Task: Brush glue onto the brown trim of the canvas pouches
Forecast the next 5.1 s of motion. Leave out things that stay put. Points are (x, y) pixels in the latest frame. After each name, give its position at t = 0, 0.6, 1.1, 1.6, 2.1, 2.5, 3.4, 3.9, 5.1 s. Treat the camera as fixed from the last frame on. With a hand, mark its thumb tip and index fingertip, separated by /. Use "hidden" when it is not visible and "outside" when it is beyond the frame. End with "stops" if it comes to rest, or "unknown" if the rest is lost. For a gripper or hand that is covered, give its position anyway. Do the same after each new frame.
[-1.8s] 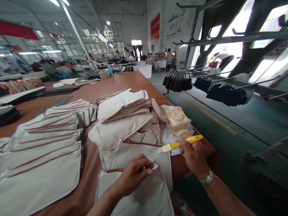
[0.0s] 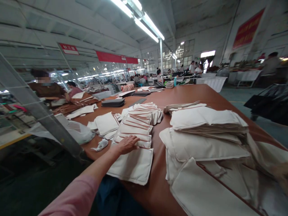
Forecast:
canvas pouch with brown trim: (131, 163) (130, 157) (133, 144) (184, 148) stops
canvas pouch with brown trim: (209, 195) (209, 195) (209, 195) (209, 195) (201, 195) (210, 200) (208, 203) (206, 209) outside
left hand: (140, 147)/(139, 143) (135, 143)/(133, 140) (136, 134)/(136, 131) (179, 147)/(182, 147) (265, 205)/(264, 207) (259, 204)/(263, 204) (271, 203)/(263, 200) (266, 210)/(259, 215) outside

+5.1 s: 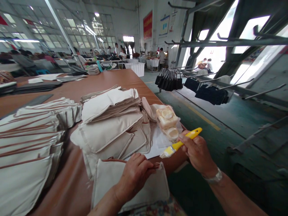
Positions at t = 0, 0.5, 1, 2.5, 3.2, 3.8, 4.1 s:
yellow-handled glue brush: (181, 143) (207, 146) hidden (176, 145) (172, 143) (174, 142) (196, 146)
canvas pouch with brown trim: (130, 185) (136, 192) (120, 186) (130, 188) (135, 191) (137, 194) (109, 202)
left hand: (155, 169)/(154, 169) (155, 167)/(153, 167) (94, 173)/(100, 167) (141, 159)/(136, 161) (148, 164)/(151, 158) (147, 166)/(148, 166) (148, 173)/(153, 169)
right hand: (178, 137)/(178, 143) (210, 136)/(208, 142) unknown

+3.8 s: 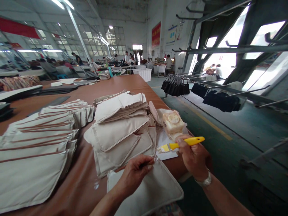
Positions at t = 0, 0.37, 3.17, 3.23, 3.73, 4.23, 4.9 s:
yellow-handled glue brush: (181, 145) (202, 149) hidden hidden hidden hidden (198, 142)
canvas pouch with brown trim: (145, 189) (122, 189) (47, 185) stops
stack of canvas pouches: (121, 106) (121, 106) (121, 104) (121, 105) (122, 121) (124, 147) (126, 144)
canvas pouch with brown trim: hidden hidden hidden hidden hidden (129, 173) (129, 190)
left hand: (154, 166)/(155, 166) (155, 171)/(160, 169) (119, 112)/(125, 105) (119, 111)/(124, 105) unknown
right hand: (178, 138)/(177, 144) (198, 142)/(193, 146) unknown

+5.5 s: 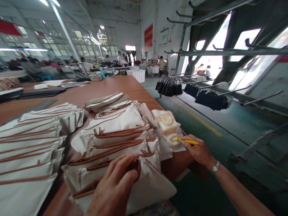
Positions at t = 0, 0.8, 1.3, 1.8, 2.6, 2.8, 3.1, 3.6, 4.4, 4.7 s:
yellow-handled glue brush: (188, 142) (202, 154) (189, 158) (191, 162) (197, 168) (211, 170) (221, 165) (237, 158) (184, 165) (174, 167)
canvas pouch with brown trim: (128, 189) (137, 195) (139, 197) (140, 201) (135, 206) (133, 206) outside outside (121, 206) (121, 210)
left hand: (129, 178)/(136, 177) (148, 175)/(149, 173) (152, 171)/(154, 173) (157, 175)/(159, 183) (164, 185)/(164, 184) (165, 190)/(165, 188) outside (120, 152)/(118, 166) (144, 172)/(143, 174) (149, 178)/(150, 179)
right hand: (184, 142)/(181, 142) (206, 146)/(201, 150) (191, 150)/(188, 156) (190, 155)/(186, 158) (190, 165)/(191, 175) (201, 164)/(202, 175) unknown

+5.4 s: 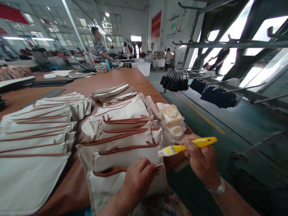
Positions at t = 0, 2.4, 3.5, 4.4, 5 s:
yellow-handled glue brush: (187, 147) hidden (213, 147) (229, 156) (183, 130)
canvas pouch with brown trim: (127, 187) outside (15, 149) stops
canvas pouch with brown trim: (122, 158) hidden hidden (131, 173) (130, 161)
left hand: (155, 170)/(155, 171) (48, 158)/(36, 148) unknown

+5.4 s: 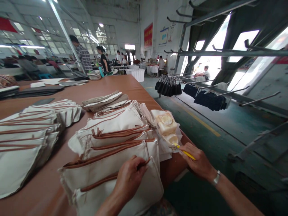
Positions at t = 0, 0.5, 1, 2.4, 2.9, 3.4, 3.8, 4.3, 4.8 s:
yellow-handled glue brush: (185, 153) (194, 155) (184, 158) (219, 171) (226, 169) (233, 168) (206, 168) (173, 162) (168, 163)
canvas pouch with brown trim: (121, 192) (120, 201) (122, 202) (120, 211) (193, 174) (111, 201) (111, 200) (115, 204) (118, 212)
left hand: (145, 167)/(145, 171) (145, 169)/(146, 171) (148, 175)/(150, 175) (137, 193)/(139, 196) (110, 179)/(113, 177) (104, 177)/(114, 171) (127, 163)/(127, 164) (139, 171)/(143, 170) (142, 178)/(147, 179)
right hand: (183, 152)/(178, 150) (192, 152)/(188, 152) (180, 153)/(176, 156) (218, 157)/(217, 165) unknown

